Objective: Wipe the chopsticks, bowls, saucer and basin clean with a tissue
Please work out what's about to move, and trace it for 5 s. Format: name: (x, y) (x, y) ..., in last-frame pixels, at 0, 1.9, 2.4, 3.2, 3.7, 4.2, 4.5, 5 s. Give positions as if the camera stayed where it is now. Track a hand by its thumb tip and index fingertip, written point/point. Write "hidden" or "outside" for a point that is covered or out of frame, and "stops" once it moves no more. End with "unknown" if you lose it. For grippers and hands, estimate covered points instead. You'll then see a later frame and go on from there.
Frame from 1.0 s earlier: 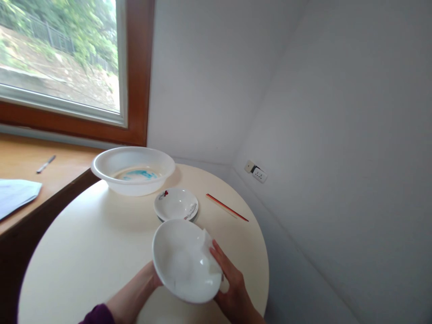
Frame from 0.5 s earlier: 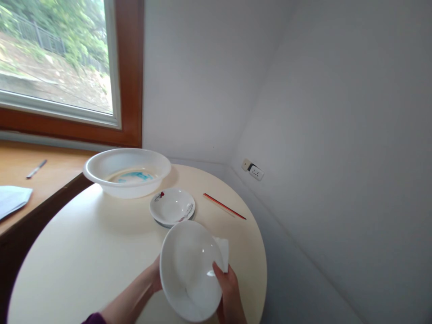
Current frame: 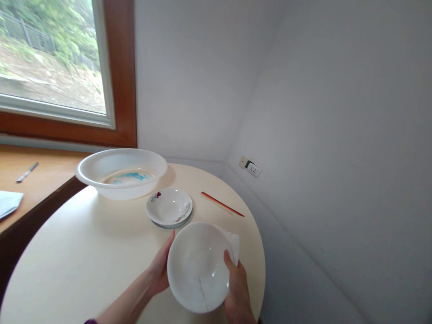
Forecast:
plain white bowl: (199, 267) hidden (148, 283) (192, 279) (190, 276) stops
white tissue: (233, 245) (186, 237) (176, 243) outside (210, 252) (202, 236) (203, 237) (206, 240)
right hand: (225, 248)/(222, 246) (191, 232)/(171, 231) (186, 238)/(157, 239) (211, 285)/(198, 274) (212, 260)/(202, 242) (202, 236)/(188, 237) (199, 238)/(191, 251) (209, 235)/(204, 246)

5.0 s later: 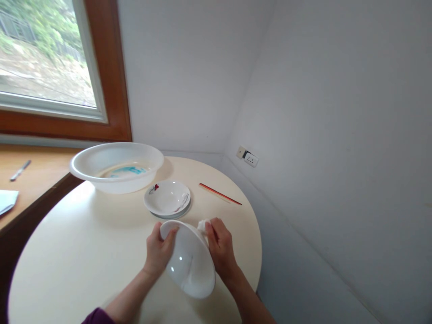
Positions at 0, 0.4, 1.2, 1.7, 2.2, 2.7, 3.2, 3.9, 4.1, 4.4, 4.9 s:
plain white bowl: (189, 259) (189, 263) (188, 251) (199, 190) (173, 192) (170, 196) stops
white tissue: (203, 227) (197, 231) hidden hidden (191, 210) (190, 213) (192, 214) (198, 217) (195, 219) (194, 222) (192, 221)
left hand: (174, 227)/(168, 236) (175, 229)/(168, 239) (171, 224)/(164, 236) (158, 223)/(166, 218) (163, 225)/(169, 224) (165, 227)/(169, 225) (166, 228)/(169, 226) (157, 221)/(156, 219) (154, 216)/(150, 209) (162, 219)/(158, 207) (163, 220)/(153, 209)
right hand: (206, 222)/(202, 233) (199, 226)/(194, 252) (208, 254)/(211, 267) (211, 198)/(209, 207) (185, 197)/(184, 202) (184, 198)/(183, 204) (183, 198)/(183, 207) (190, 198)/(190, 209) stops

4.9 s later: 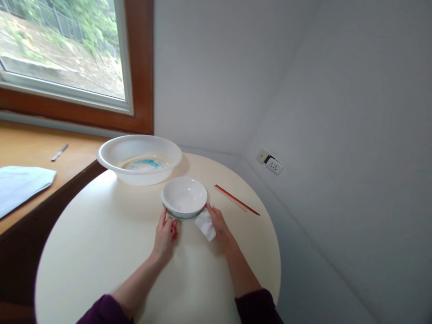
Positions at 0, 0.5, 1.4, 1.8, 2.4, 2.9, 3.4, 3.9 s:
plain white bowl: (184, 196) (184, 196) (186, 194) (191, 182) (194, 176) (196, 170) stops
white tissue: (205, 225) (205, 226) (207, 216) (206, 202) (219, 207) (231, 211) (233, 220) (201, 235)
flower-patterned bowl and saucer stack: (184, 216) (184, 216) (186, 214) (192, 197) (196, 188) (199, 181) stops
dark brown chopstick: (238, 199) (238, 199) (238, 199) (238, 199) (238, 199) (238, 199) (232, 204) (203, 222)
orange-red chopstick: (233, 198) (233, 198) (233, 198) (233, 198) (233, 198) (233, 198) (226, 202) (197, 227)
left hand: (177, 220)/(168, 206) (180, 220)/(169, 206) (176, 220)/(166, 206) (176, 218)/(166, 206) (177, 218)/(168, 207) (177, 219)/(170, 206) (175, 220)/(170, 207) (183, 231)/(186, 221)
right hand: (205, 204)/(202, 211) (205, 205)/(201, 211) (199, 203)/(199, 204) (202, 189)/(201, 191) unknown

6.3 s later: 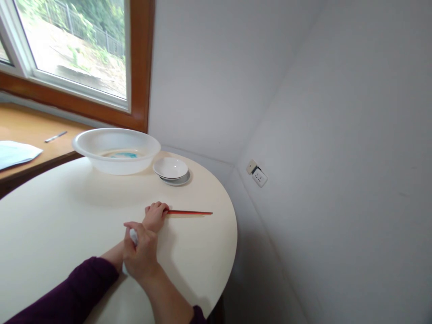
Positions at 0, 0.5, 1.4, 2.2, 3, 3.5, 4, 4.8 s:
white tissue: (136, 239) (140, 238) (138, 186) (135, 197) (149, 193) (186, 189) (188, 188) (179, 188)
dark brown chopstick: (183, 202) (178, 192) (137, 171) (141, 174) (153, 177) (152, 191) (144, 188) (131, 186)

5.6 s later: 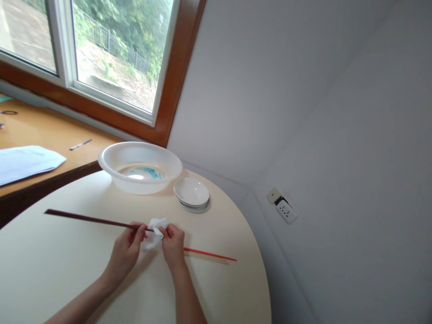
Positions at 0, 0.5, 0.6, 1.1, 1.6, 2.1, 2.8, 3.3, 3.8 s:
white tissue: (155, 232) (166, 222) (166, 222) (158, 226) (170, 226) (181, 230) (202, 228) (206, 231) (206, 231)
dark brown chopstick: (101, 221) (164, 203) (167, 204) (175, 214) (180, 217) (185, 226) (183, 241) stops
left hand: (145, 227)/(145, 229) (153, 231)/(153, 239) (155, 231)/(156, 236) (154, 242)/(159, 240) (163, 238)/(160, 247) (168, 245)/(166, 243) (170, 253)/(179, 244) stops
right hand: (157, 227)/(158, 235) (171, 220)/(168, 220) (170, 221)/(167, 221) (156, 228)/(156, 222) (169, 220)/(166, 226) (184, 217)/(184, 225) (207, 216)/(204, 226) (212, 218)/(208, 225) (213, 220)/(209, 226)

